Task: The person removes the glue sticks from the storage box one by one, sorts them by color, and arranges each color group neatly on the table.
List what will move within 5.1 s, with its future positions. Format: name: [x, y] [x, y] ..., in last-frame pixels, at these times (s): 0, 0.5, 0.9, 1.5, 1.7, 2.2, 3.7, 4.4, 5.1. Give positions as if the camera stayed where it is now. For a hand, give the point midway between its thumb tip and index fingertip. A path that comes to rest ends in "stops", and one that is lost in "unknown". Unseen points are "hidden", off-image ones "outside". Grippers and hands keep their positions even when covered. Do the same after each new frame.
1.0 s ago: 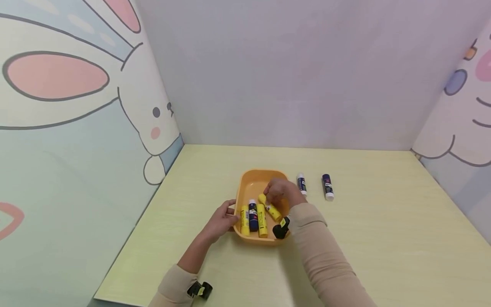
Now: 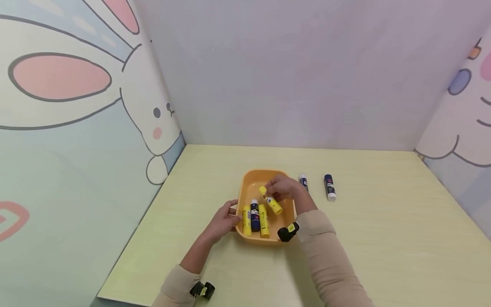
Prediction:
yellow glue stick: [271, 200] [271, 198] [276, 201] [285, 201] [289, 204] [294, 208] [307, 217] stops
right hand: [265, 194] [266, 191] [272, 193] [286, 192] [290, 194] [297, 199] [310, 210] stops

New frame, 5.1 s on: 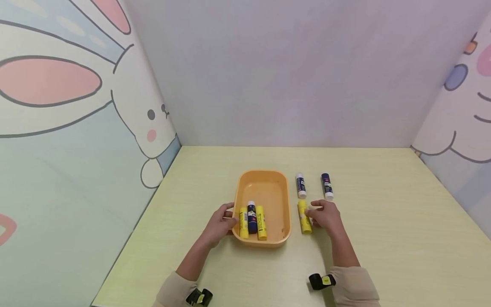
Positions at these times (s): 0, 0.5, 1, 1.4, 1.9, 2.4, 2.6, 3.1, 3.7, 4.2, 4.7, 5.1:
right hand: [311, 211] [309, 213] [309, 208] [302, 201] [288, 197] [273, 199] [268, 199] [261, 209] [259, 211] stops

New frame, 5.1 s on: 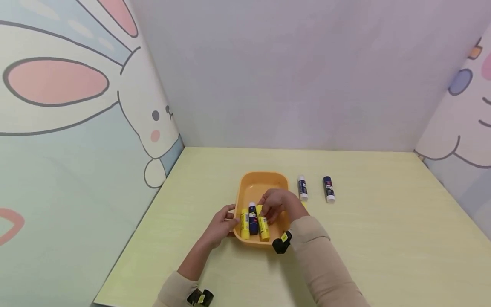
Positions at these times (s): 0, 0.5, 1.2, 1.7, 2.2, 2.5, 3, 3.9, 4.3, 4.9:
yellow glue stick: [263, 223] [266, 216] [273, 210] [280, 212] [289, 213] [296, 215] [308, 213] [324, 217] [328, 218] [336, 222]
right hand: [260, 214] [262, 207] [270, 199] [278, 201] [289, 204] [295, 205] [308, 203] [326, 207] [330, 208] [339, 214]

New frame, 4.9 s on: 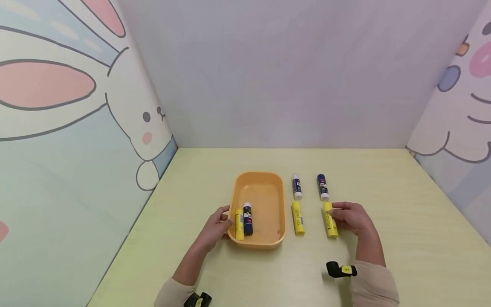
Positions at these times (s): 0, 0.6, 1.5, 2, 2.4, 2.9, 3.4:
right hand: [333, 211] [332, 211] [335, 211] [334, 204] [330, 201] [316, 200] [300, 197]

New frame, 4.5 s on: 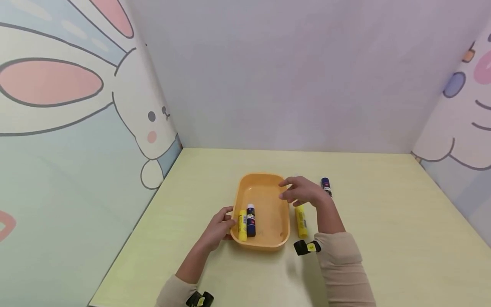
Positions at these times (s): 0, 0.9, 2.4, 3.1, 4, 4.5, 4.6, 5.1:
dark blue glue stick: [251, 220] [251, 220] [251, 214] [254, 217] [263, 212] [270, 209] [271, 208] [277, 203]
right hand: [280, 193] [259, 205] [248, 209] [250, 213] [259, 205] [268, 202] [269, 201] [277, 196]

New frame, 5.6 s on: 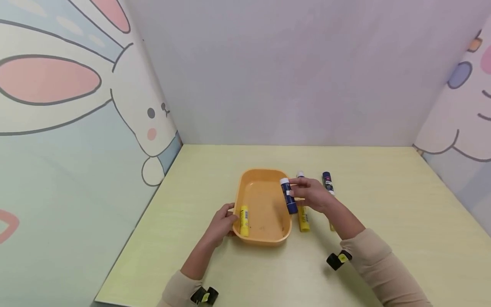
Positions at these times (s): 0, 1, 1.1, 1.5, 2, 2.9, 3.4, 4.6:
dark blue glue stick: [288, 196] [323, 193] [326, 193] [333, 192] [343, 189] [354, 186] stops
right hand: [290, 189] [326, 186] [330, 186] [338, 185] [348, 182] [359, 180] [360, 181] [366, 178]

